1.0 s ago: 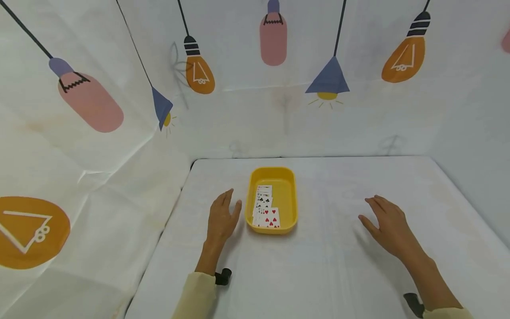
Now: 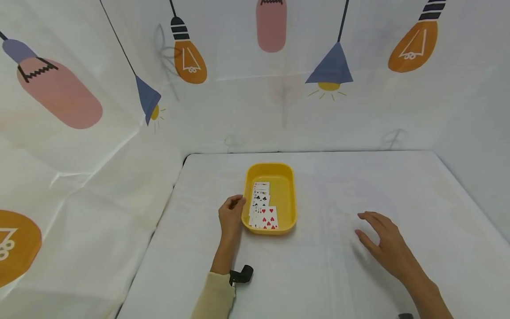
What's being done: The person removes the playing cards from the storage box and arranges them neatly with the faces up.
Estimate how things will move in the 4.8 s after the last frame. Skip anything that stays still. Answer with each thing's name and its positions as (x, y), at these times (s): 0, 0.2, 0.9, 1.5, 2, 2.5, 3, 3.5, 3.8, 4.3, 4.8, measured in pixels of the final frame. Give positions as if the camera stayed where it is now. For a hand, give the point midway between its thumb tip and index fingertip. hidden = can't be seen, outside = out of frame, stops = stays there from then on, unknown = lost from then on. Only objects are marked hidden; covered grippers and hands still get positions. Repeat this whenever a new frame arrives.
seven of hearts card: (269, 218) (269, 218) (269, 218) (269, 218) (269, 218) (267, 218) (268, 219) (266, 219) (266, 217) (268, 217) (270, 206)
right hand: (361, 229) (350, 224) (296, 211) (276, 216) (273, 222) (274, 224) (274, 223) (273, 224) (274, 223) (275, 222) (278, 212)

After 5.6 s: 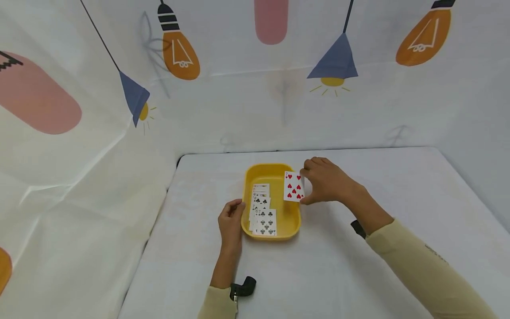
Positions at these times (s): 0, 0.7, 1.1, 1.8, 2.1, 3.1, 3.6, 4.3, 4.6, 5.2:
seven of hearts card: (294, 187) (308, 182) (309, 186) (307, 189) stops
right hand: (303, 191) (319, 186) (318, 191) (316, 195) (315, 196) (314, 196) (315, 192) (304, 191) (292, 202) (278, 217)

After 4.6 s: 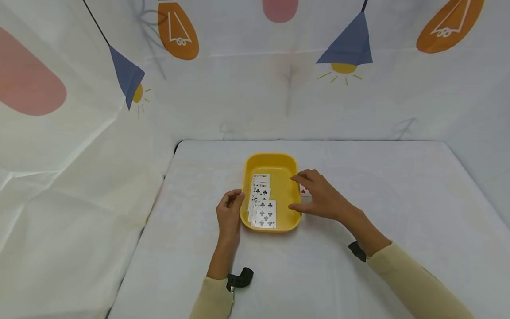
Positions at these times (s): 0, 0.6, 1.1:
right hand: (293, 195) (277, 210) (272, 216)

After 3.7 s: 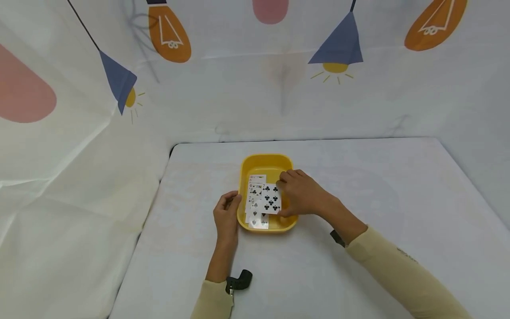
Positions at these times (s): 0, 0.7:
seven of clubs card: (271, 198) (288, 187)
right hand: (280, 203) (295, 191)

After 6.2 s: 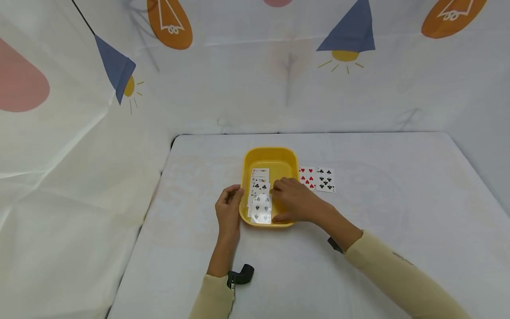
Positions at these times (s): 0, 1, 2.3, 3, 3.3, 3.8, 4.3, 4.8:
six of spades card: (262, 208) (262, 208) (263, 206) (262, 206) (263, 205) (270, 197) (281, 188) (299, 181)
right hand: (273, 211) (270, 213) (272, 212) (270, 211) (270, 210) (278, 204) (291, 194) (310, 187)

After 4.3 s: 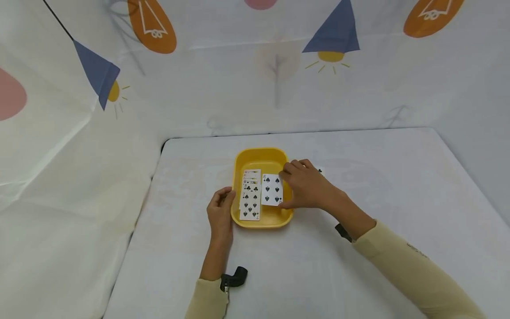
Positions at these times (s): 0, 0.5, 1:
six of spades card: (273, 190) (290, 182) (310, 180)
right hand: (282, 195) (301, 187) (320, 184)

